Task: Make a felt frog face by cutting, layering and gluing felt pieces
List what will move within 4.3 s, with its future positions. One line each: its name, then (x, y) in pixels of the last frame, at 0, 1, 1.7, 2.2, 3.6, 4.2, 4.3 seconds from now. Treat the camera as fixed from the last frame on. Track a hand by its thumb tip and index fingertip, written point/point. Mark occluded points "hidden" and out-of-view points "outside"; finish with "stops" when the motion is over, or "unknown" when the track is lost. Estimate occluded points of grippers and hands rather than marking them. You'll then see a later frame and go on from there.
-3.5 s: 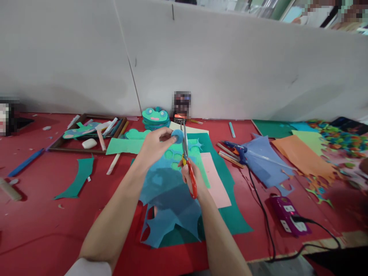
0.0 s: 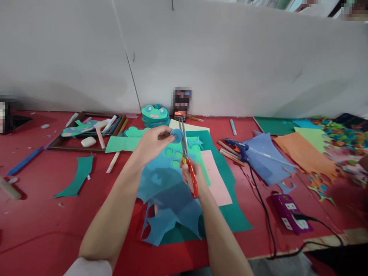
scissors with red and yellow handles: (187, 157) (194, 155) (200, 153) (199, 154) (209, 152) stops
small blue felt circle: (177, 136) (175, 131) (181, 134) (182, 136) (193, 155) stops
left hand: (177, 136)/(176, 138) (176, 132)/(174, 131) (181, 136)/(178, 132) (183, 137)/(180, 134) (192, 155)/(196, 158) (179, 139)/(190, 133) (185, 143)/(193, 138)
right hand: (181, 162)/(181, 168) (185, 156)/(190, 166) (190, 152)/(193, 164) (188, 153)/(191, 165) (195, 153)/(200, 160) stops

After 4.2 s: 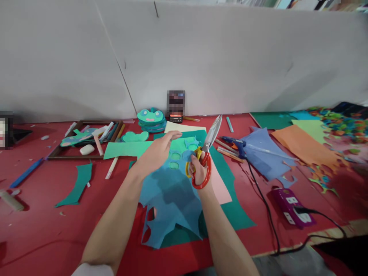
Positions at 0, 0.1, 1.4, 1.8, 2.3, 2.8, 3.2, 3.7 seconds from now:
scissors with red and yellow handles: (205, 152) (204, 152) (205, 151) (207, 152) (211, 152) (198, 153) (184, 159) (183, 160)
small blue felt circle: (187, 156) (186, 156) (187, 153) (187, 151) (190, 149) (180, 139) (170, 133) (173, 135)
left hand: (173, 141)/(183, 134) (179, 144)/(187, 138) (185, 153)/(185, 152) (187, 152)/(187, 151) (190, 152)/(187, 156) (179, 143)/(179, 143) (170, 136)/(170, 135) (173, 137)/(173, 138)
right hand: (191, 155)/(196, 161) (190, 155)/(195, 161) (193, 151)/(194, 158) (191, 154)/(193, 157) (195, 153)/(197, 156) (189, 154)/(188, 156) (179, 163)/(174, 165) (177, 164)/(174, 167)

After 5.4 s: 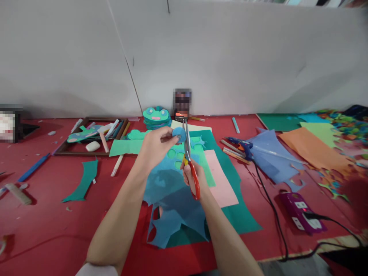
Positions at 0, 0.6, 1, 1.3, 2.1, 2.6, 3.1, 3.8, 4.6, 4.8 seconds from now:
left hand: (179, 138)/(180, 139) (179, 142)/(177, 144) (178, 142)/(176, 144) stops

